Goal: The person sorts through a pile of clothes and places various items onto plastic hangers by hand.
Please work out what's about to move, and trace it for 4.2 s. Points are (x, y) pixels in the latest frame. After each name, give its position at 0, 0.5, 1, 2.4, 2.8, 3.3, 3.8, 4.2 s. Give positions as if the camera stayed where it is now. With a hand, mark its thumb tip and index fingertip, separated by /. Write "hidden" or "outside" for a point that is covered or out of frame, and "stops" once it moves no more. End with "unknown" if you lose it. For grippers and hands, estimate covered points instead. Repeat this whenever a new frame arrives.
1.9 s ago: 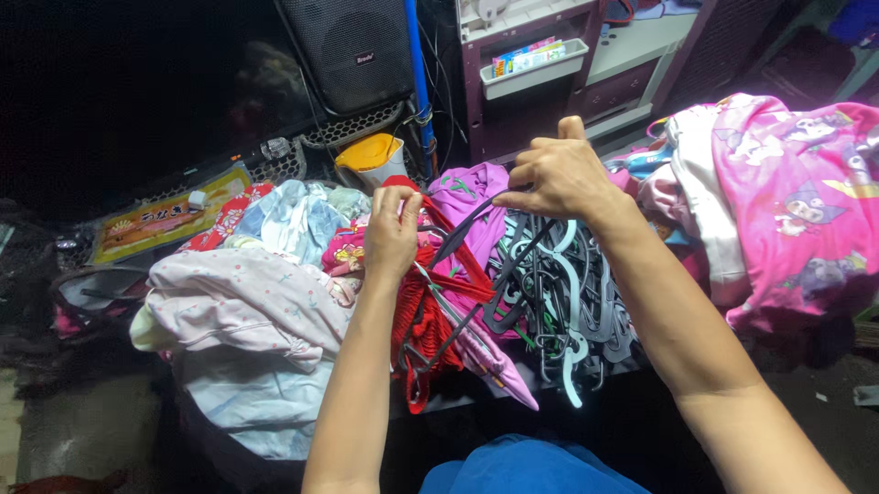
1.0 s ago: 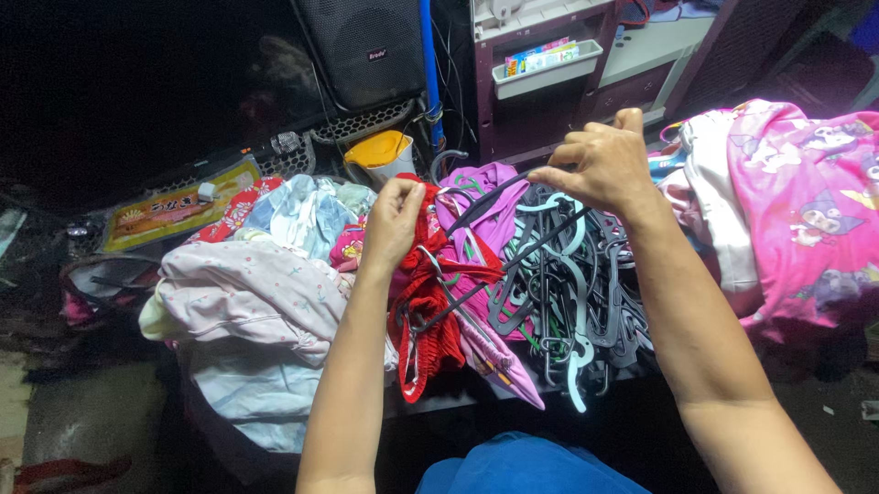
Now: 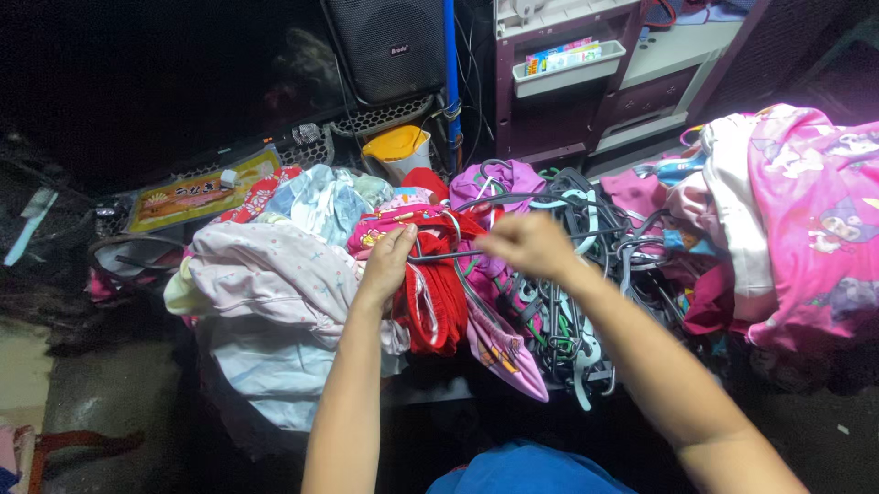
dark gray plastic hanger: (529, 220) (513, 207) (468, 171) (445, 188) (452, 156) (421, 126) (557, 99) (551, 94)
red ribbed dress: (435, 285) (435, 284) (419, 278) (456, 262) (464, 264) (392, 217) (488, 249) (490, 251)
light blue plastic hanger: (460, 268) (466, 242) (444, 259) hidden hidden hidden hidden hidden
left hand: (412, 228)/(424, 235) (400, 226)/(414, 231) (376, 231)/(395, 230) (423, 280)/(421, 253) (407, 315)/(423, 285) (332, 159)/(334, 141) (446, 212)/(444, 164) (509, 167)/(481, 130)
right hand: (481, 241)/(494, 237) (461, 262)/(469, 252) (463, 280)/(447, 254) (481, 210)/(474, 199) (489, 180)/(464, 165) (493, 195)/(477, 178) (580, 196)/(585, 155) (585, 206)/(590, 164)

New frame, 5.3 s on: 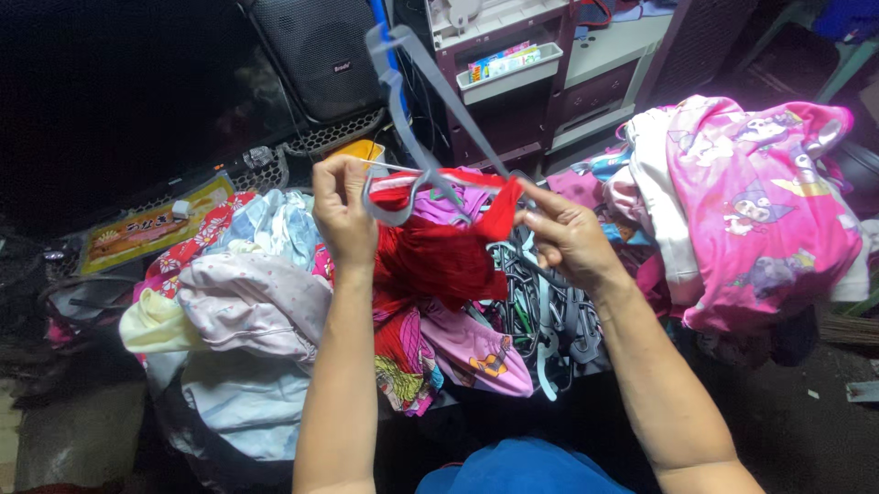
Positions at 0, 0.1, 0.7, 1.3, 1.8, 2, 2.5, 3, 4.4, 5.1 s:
dark gray plastic hanger: (437, 144) (422, 154) (371, 113) (360, 123) (526, 78) (491, 80) (248, 137) (286, 133) hidden hidden
red ribbed dress: (433, 263) (428, 263) (432, 274) (430, 271) (432, 264) (384, 244) (196, 324) (221, 356) (254, 386) (234, 326)
left hand: (352, 165)/(356, 171) (351, 166)/(351, 168) (405, 187)/(410, 173) (398, 175)/(398, 164) (449, 265)/(442, 210) (325, 216)/(299, 164) outside (290, 254)/(255, 241) (203, 314)/(171, 305) (384, 263)/(375, 247)
right hand: (526, 218)/(518, 182) (523, 223)/(510, 185) (499, 206)/(500, 197) (472, 251)/(491, 202) (508, 204)/(571, 108) (490, 195)/(548, 103) (279, 274)/(280, 237) (313, 247)/(326, 204) (300, 352)/(290, 329) (438, 262)/(469, 265)

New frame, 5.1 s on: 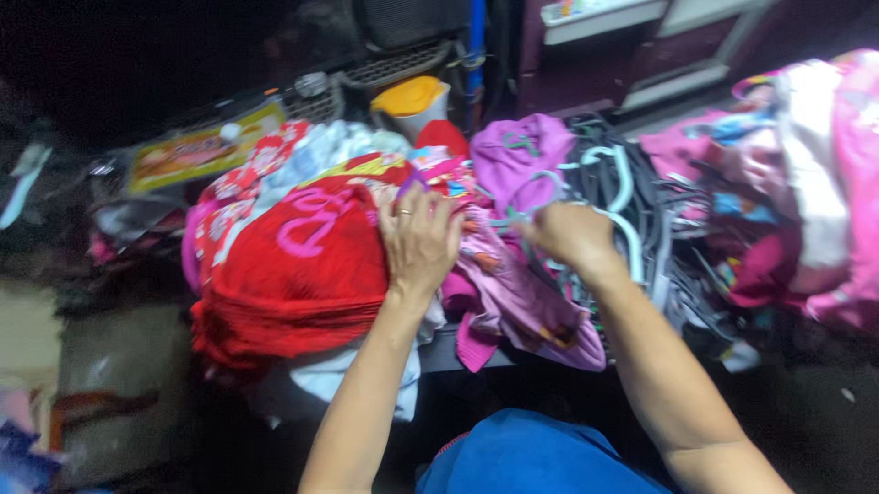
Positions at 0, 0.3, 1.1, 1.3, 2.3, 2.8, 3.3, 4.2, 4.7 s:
light pink campfire-print shorts: (522, 295) (543, 290) (736, 282) (702, 154) (610, 234) (568, 212) (522, 145) (531, 176) (562, 209)
light blue plastic hanger: (519, 222) (530, 220) (616, 109) (790, 45) (572, 173) (588, 176) (666, 108) (606, 65) (694, 41)
left hand: (455, 218)/(448, 200) (481, 222)/(481, 200) (427, 178)/(425, 162) (437, 172)/(434, 160) (492, 155)/(494, 141) (420, 138)/(429, 132) (554, 242)/(537, 222) (553, 206)/(545, 197) (549, 214)/(520, 181)
right hand: (511, 224)/(541, 231) (502, 244)/(532, 221) (593, 168)/(576, 129) (684, 134)/(665, 75) (532, 192)/(535, 169) (572, 195)/(559, 180) (670, 100)/(666, 79) (570, 88)/(590, 18) (661, 81)/(666, 41)

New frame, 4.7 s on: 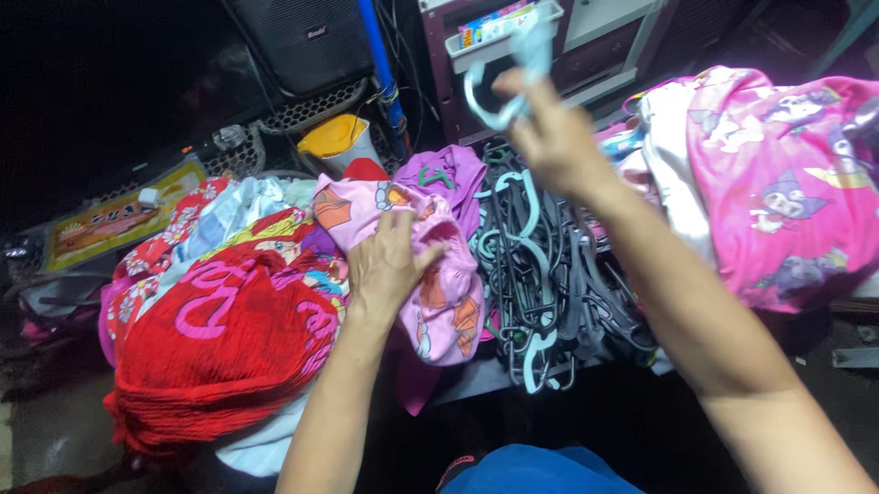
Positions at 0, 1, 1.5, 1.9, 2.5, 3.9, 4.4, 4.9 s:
light pink campfire-print shorts: (419, 261) (223, 204) (158, 340) (168, 338) stops
light blue plastic hanger: (529, 80) (495, 210) stops
purple shirt: (446, 181) (446, 181) (446, 181) (446, 181) (429, 190) (366, 200) (387, 187) (367, 207)
green plastic hanger: (437, 177) (437, 177) (437, 177) (426, 247) (435, 250) (320, 218) (378, 217) (365, 240)
left hand: (445, 249)/(413, 220) (193, 149)/(170, 138) (189, 292)/(156, 277) (342, 233)/(333, 215) (383, 212)/(382, 205) (245, 168)/(254, 163) (330, 158)/(299, 124) (265, 148)/(279, 136)
right hand: (511, 117)/(509, 80) (340, 245)/(322, 169) (247, 345)/(223, 277) (397, 259)/(423, 234) (422, 219)/(412, 222) (378, 276)/(389, 255) (381, 248)/(379, 200) (402, 278)/(385, 245)

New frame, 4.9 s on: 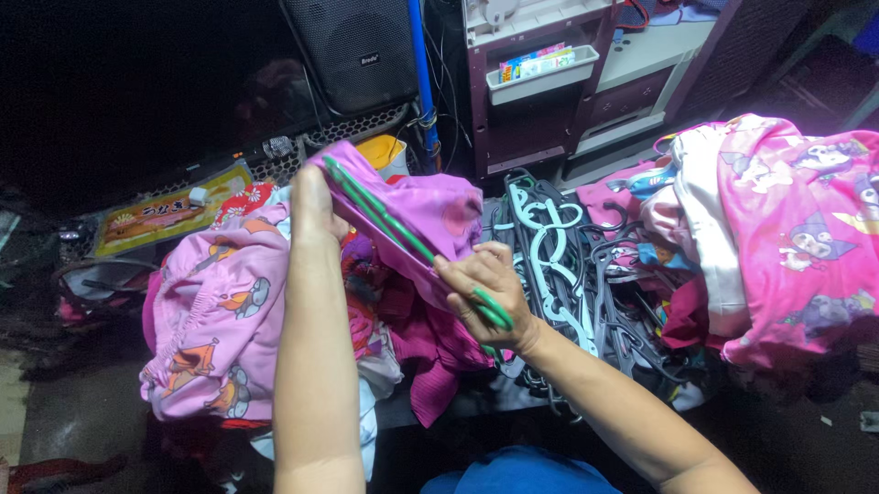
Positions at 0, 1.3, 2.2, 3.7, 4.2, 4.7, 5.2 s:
purple shirt: (419, 220) (454, 268) (375, 205) (237, 292) stops
green plastic hanger: (419, 250) (559, 204) (542, 228) (517, 185) (563, 252) (536, 287) (527, 280)
left hand: (329, 158)/(342, 148) (496, 279)/(474, 251) (272, 161)/(287, 141) (535, 310)/(509, 276) (512, 266)/(506, 254) (519, 291)/(520, 268) (451, 330)/(441, 288)
right hand: (452, 289)/(440, 256) (577, 189)/(573, 187) (453, 235)/(453, 191) (501, 238)/(515, 188) (540, 305)/(561, 253) (535, 304)/(530, 270) (504, 297)/(509, 271)

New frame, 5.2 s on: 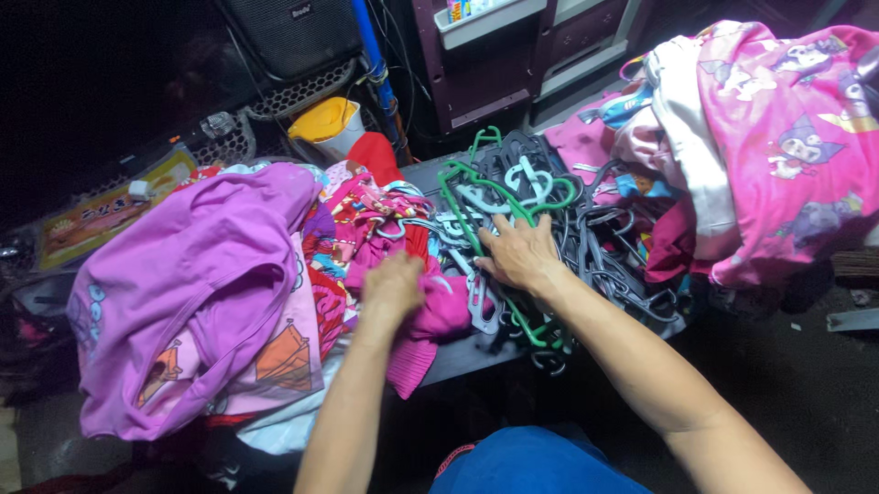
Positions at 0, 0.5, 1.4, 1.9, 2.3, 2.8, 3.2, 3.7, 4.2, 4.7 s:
green plastic hanger: (501, 240) (501, 241) (478, 142) stops
pile of gray and pale blue hangers: (543, 247) (549, 250) (517, 245) stops
magenta ribbed garment: (419, 309) (422, 305) (374, 328) (389, 356) stops
pink cartoon-print garment: (368, 213) (368, 213) (339, 179) (363, 198) (351, 211) (336, 181) (359, 170) (226, 253) (228, 267) (228, 267)
red shorts with white drawstring: (382, 167) (382, 167) (345, 224) (393, 252) (368, 260) (290, 262) (290, 262) (290, 262) (290, 262) (401, 239)
pale blue plastic hanger: (412, 217) (412, 217) (390, 213) (423, 197) (405, 194) (445, 208) (445, 208) (445, 208) (445, 208) hidden
left hand: (431, 303)/(414, 262) (433, 265)/(399, 252) (272, 268)/(283, 249) (395, 294)/(384, 268) (391, 213)/(370, 184) (290, 141)/(292, 128) (315, 189)/(256, 140) (70, 288)/outside (277, 214)/(264, 192) (427, 256)/(403, 244)
right hand: (480, 261)/(481, 233) (474, 272)/(477, 241) (435, 264)/(426, 259) (429, 215)/(430, 216) (428, 226)/(413, 225) (432, 225)/(461, 168) (321, 155)/(313, 131) (104, 242)/(72, 209) (369, 165)/(375, 154) (450, 209)/(461, 198)

